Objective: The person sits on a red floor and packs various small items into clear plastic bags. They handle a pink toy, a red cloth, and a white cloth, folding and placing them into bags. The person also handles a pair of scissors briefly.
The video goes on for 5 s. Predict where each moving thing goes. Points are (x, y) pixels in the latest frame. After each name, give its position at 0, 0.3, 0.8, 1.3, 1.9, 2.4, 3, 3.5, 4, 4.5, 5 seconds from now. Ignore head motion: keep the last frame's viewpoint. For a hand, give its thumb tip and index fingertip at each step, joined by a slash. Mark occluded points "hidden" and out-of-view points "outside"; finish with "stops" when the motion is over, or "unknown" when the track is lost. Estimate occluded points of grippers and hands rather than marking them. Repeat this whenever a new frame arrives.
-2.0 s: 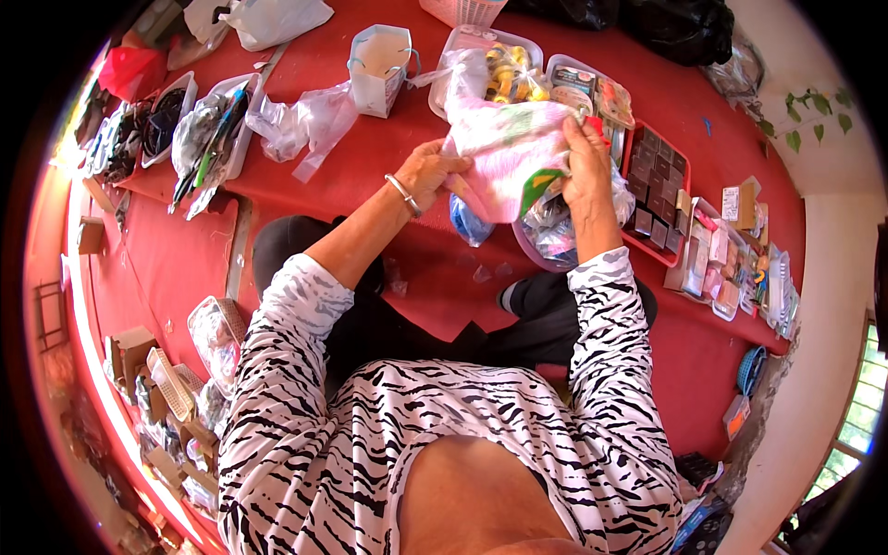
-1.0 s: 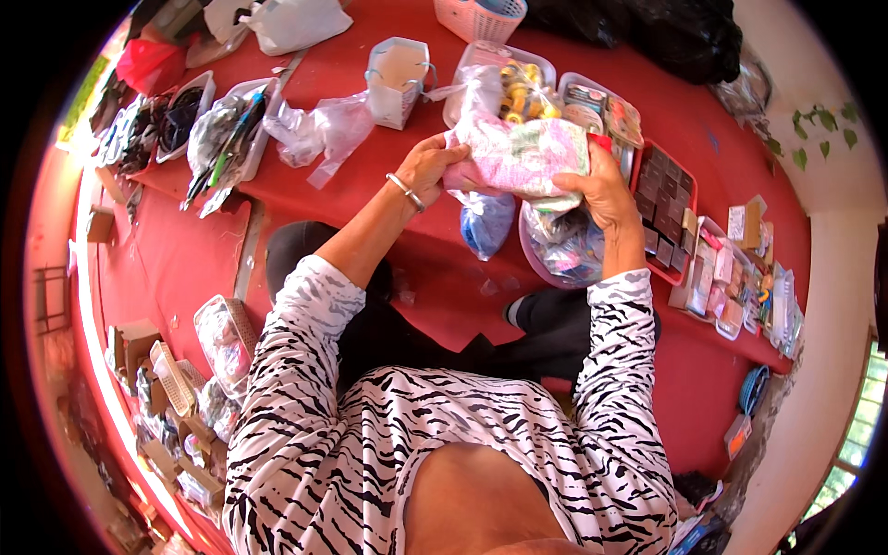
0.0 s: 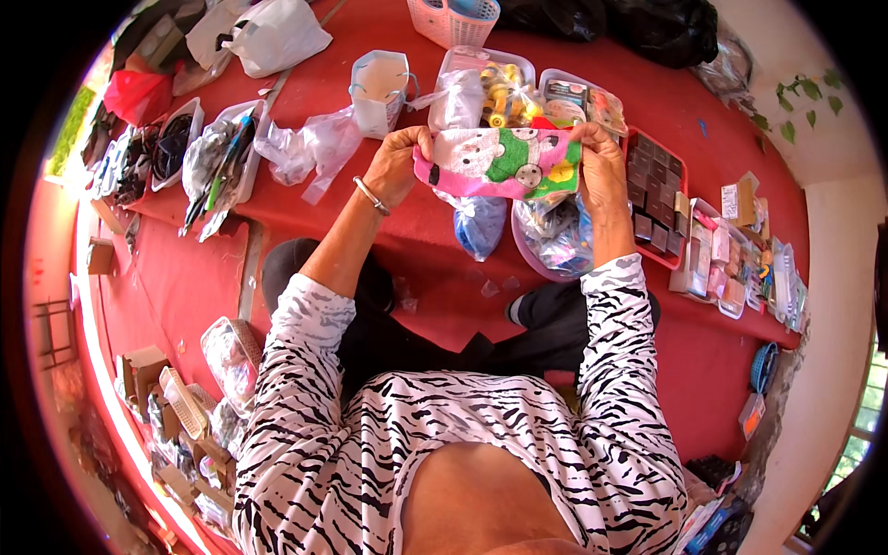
pink cartoon-print cloth: (499, 161) (496, 159) (502, 157) (488, 181) (477, 158) (472, 158) (473, 171) (468, 170) (495, 163) (263, 149) (268, 304)
left hand: (437, 148)/(426, 158) (441, 153)/(436, 154) (423, 147)/(433, 143) (452, 175)/(461, 168) (455, 181)/(464, 182) (435, 150)/(421, 148) (439, 151)/(460, 141) (437, 145)/(454, 134) (470, 178)/(469, 157) (237, 186)/(236, 181) (273, 331)/(268, 331)
right hand: (570, 141)/(572, 136) (574, 134)/(547, 136) (554, 143)/(557, 132) (538, 144)/(543, 130) (519, 148)/(508, 139) (503, 153)/(482, 153) (483, 185)/(477, 161) (475, 184)/(469, 169) (494, 172)/(485, 165) (501, 160)/(495, 166) (484, 180)/(482, 184)

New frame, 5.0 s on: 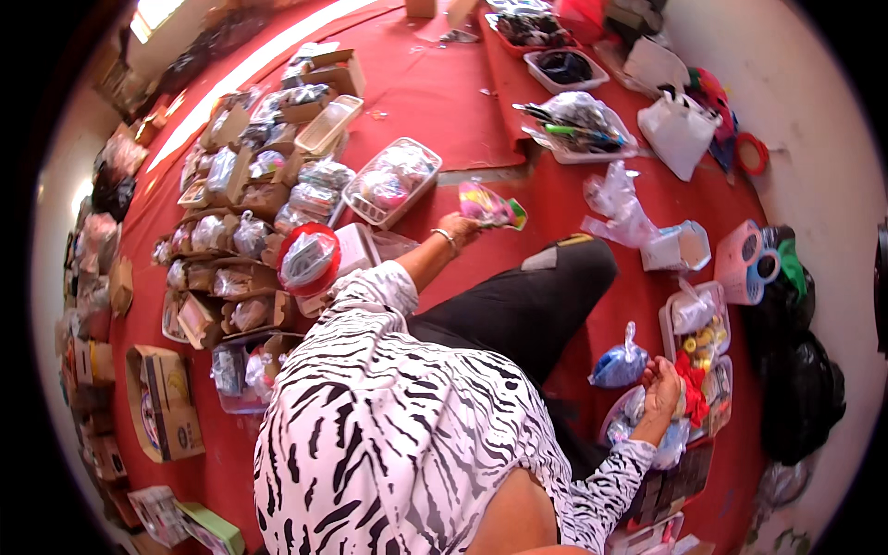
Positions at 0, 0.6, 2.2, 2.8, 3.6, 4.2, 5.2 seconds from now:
pink cartoon-print cloth: (490, 208) (509, 175) hidden (571, 188) stops
small knotted plastic bag of blue items: (619, 364) (619, 364) (619, 364) (639, 362) (639, 358) (638, 361) (651, 342)
left hand: (477, 221)/(473, 215) (496, 188)/(499, 186) (618, 208)/(620, 212) (605, 364)/(606, 364) (596, 366)/(601, 363) (625, 326)/(624, 325) (618, 332)/(617, 331)
right hand: (665, 361)/(661, 360) (656, 369)/(652, 368) (632, 355)/(625, 357) (679, 341)/(694, 344) (699, 307)/(707, 310) (619, 349)/(628, 349) (698, 396)/(702, 395)

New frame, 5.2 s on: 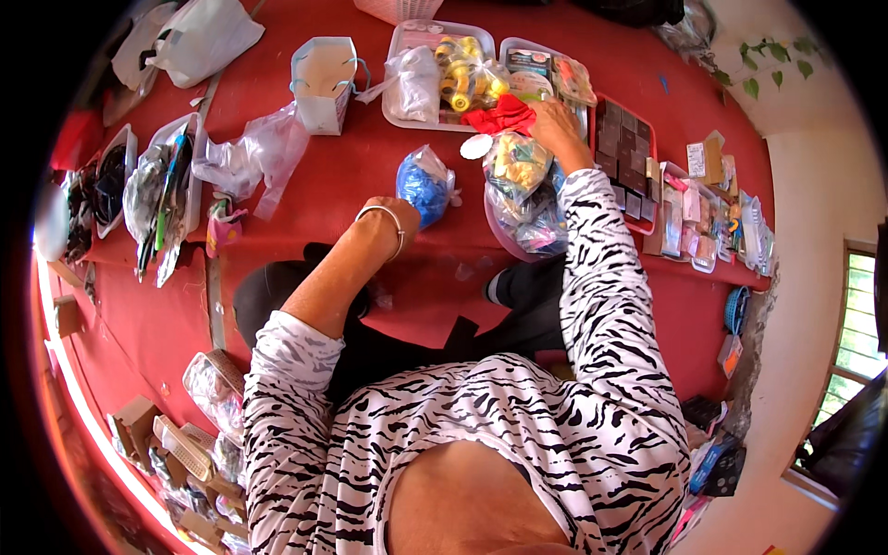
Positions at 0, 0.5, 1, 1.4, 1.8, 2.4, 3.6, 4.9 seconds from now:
red cloth with gold print: (505, 115) (543, 105) (551, 161) (544, 162) (576, 118) (437, 192) (451, 152) (446, 173)
small knotted plastic bag of blue items: (423, 186) (421, 186) (426, 188) (427, 186) (426, 184) (429, 222) stops
left hand: (395, 233)/(395, 229) (397, 235)/(398, 230) (408, 235)/(406, 230) (410, 234)/(408, 230) (408, 231)/(411, 220) (418, 143)/(429, 152) (422, 160)/(425, 137) (378, 114)/(389, 112)
right hand: (530, 114)/(531, 107) (591, 88)/(589, 84) (601, 191)/(600, 189) (558, 141)/(568, 131) (608, 119)/(611, 113) (474, 178)/(463, 164) (527, 122)/(511, 118) (503, 163)/(486, 150)

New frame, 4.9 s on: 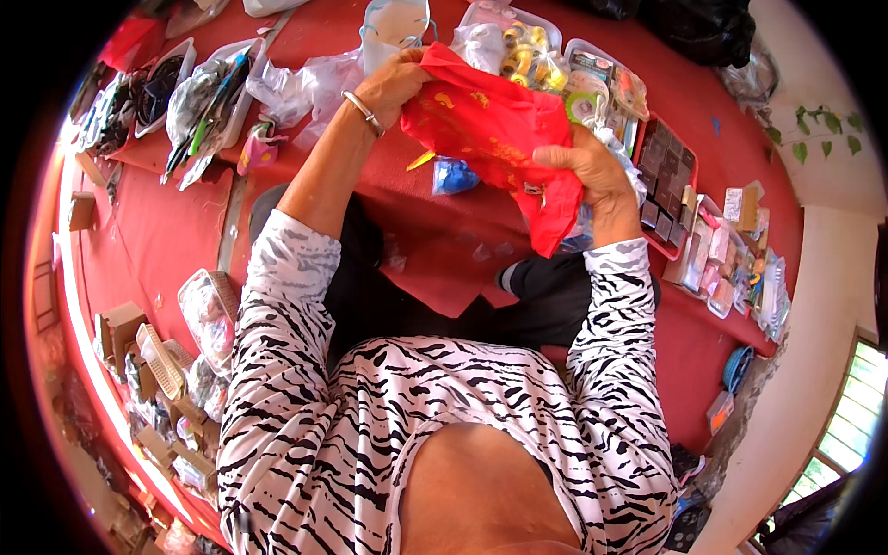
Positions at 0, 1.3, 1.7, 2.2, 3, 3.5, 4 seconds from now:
red cloth with gold print: (494, 135) (494, 107) (509, 129) (515, 115) (543, 162) (563, 161) (548, 152)
left hand: (444, 61)/(454, 62) (440, 41)/(455, 53) (439, 41)/(458, 55) (437, 38)/(471, 57) (497, 105)/(518, 122) (506, 162)/(513, 157) (499, 131)/(510, 138)
right hand: (551, 130)/(537, 118) (563, 105)/(546, 111) (600, 106)/(581, 102) (634, 140)/(624, 105) (613, 177)/(637, 181) (649, 143)/(654, 144) (615, 168)/(637, 181)

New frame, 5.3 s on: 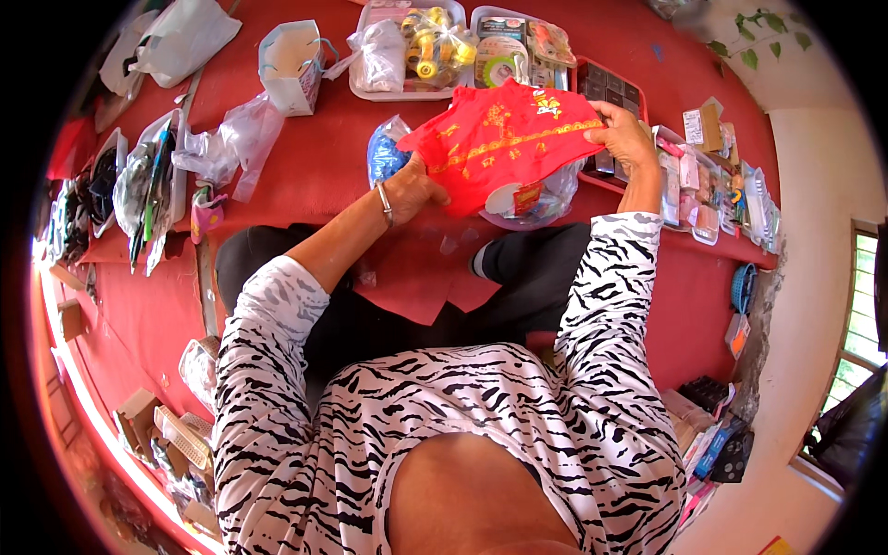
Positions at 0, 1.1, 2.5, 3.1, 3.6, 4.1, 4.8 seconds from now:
red cloth with gold print: (505, 140) (477, 147) (412, 135) (395, 128) (386, 142) (394, 140) (406, 135)
left hand: (452, 194)/(456, 144) (453, 190)/(454, 152) (384, 124)/(392, 106) (352, 140)/(349, 99) (348, 147)/(339, 114) (351, 130)/(339, 131) (347, 122)/(350, 110)
right hand: (585, 132)/(580, 108) (526, 137)/(505, 101) (429, 133)/(443, 131) (424, 131)/(445, 92) (434, 135)/(436, 120) (428, 113)/(446, 98) (440, 107)/(431, 102)

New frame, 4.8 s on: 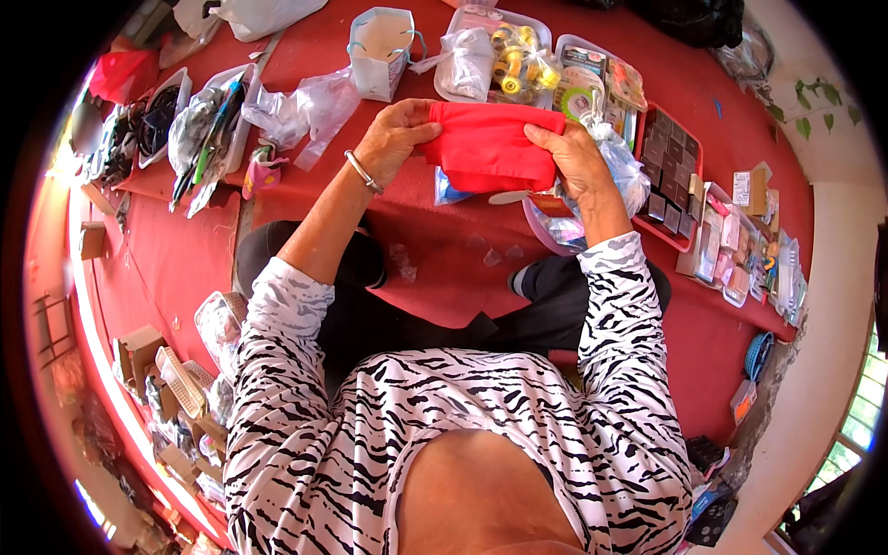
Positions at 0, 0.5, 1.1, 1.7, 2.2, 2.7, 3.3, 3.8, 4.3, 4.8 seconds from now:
red cloth with gold print: (491, 146) (462, 126) (451, 129) (474, 145) (476, 141) (478, 138) (487, 150) (487, 150) (468, 148) (470, 145)
left hand: (438, 120)/(441, 109) (422, 94)/(467, 100) (431, 107)/(443, 96) (467, 125)/(477, 107) (469, 122)/(480, 94) (472, 128)/(483, 123) (478, 138)/(484, 122) (479, 147)/(486, 143) (449, 117)/(472, 124) (454, 135)/(456, 126)
right hand: (530, 127)/(520, 121) (494, 161)/(482, 139) (489, 176)/(482, 157) (481, 154)/(502, 137) (491, 151)/(502, 140) (499, 142)/(516, 132) (494, 140)/(523, 115) (514, 136)/(517, 115) (502, 159)/(489, 147) (532, 137)/(541, 114)

